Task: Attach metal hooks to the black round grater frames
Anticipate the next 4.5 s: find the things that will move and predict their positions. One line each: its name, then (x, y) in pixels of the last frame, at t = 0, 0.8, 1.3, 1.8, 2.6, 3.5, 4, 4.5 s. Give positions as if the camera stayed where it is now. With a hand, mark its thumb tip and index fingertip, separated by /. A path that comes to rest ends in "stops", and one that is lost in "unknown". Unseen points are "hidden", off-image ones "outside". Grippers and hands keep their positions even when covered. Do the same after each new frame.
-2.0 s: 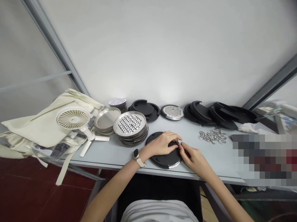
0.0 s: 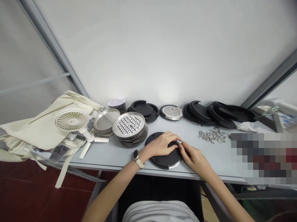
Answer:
right hand: (181, 147)/(180, 151) (180, 147)/(177, 149) (180, 148)/(181, 153) (181, 149)/(181, 153) (183, 147)/(186, 154) (180, 148)/(181, 153) (180, 148)/(182, 154) (182, 149)/(183, 154)

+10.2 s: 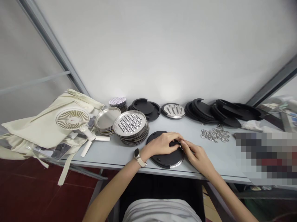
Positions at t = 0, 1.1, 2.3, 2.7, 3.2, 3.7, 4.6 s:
right hand: (182, 144)/(180, 149) (181, 145)/(181, 152) (181, 146)/(179, 151) (182, 146)/(179, 148) (183, 146)/(182, 150) (184, 144)/(186, 151) (181, 145)/(183, 151)

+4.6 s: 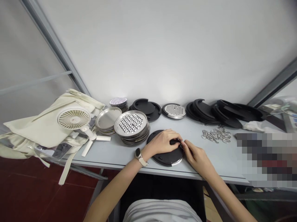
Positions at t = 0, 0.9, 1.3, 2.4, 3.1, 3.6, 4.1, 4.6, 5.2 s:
right hand: (182, 145)/(184, 151) (183, 145)/(184, 151) (182, 145)/(178, 147) (183, 146)/(183, 151) (182, 146)/(181, 150) (181, 146)/(180, 149) (182, 145)/(181, 150) (182, 146)/(181, 150) (183, 146)/(183, 152)

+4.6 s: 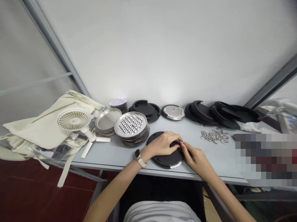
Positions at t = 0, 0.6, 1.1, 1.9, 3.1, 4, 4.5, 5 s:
right hand: (182, 147)/(180, 151) (183, 146)/(183, 153) (182, 147)/(181, 152) (182, 146)/(182, 153) (182, 146)/(180, 151) (182, 146)/(182, 153) (183, 145)/(187, 154) (181, 146)/(183, 154)

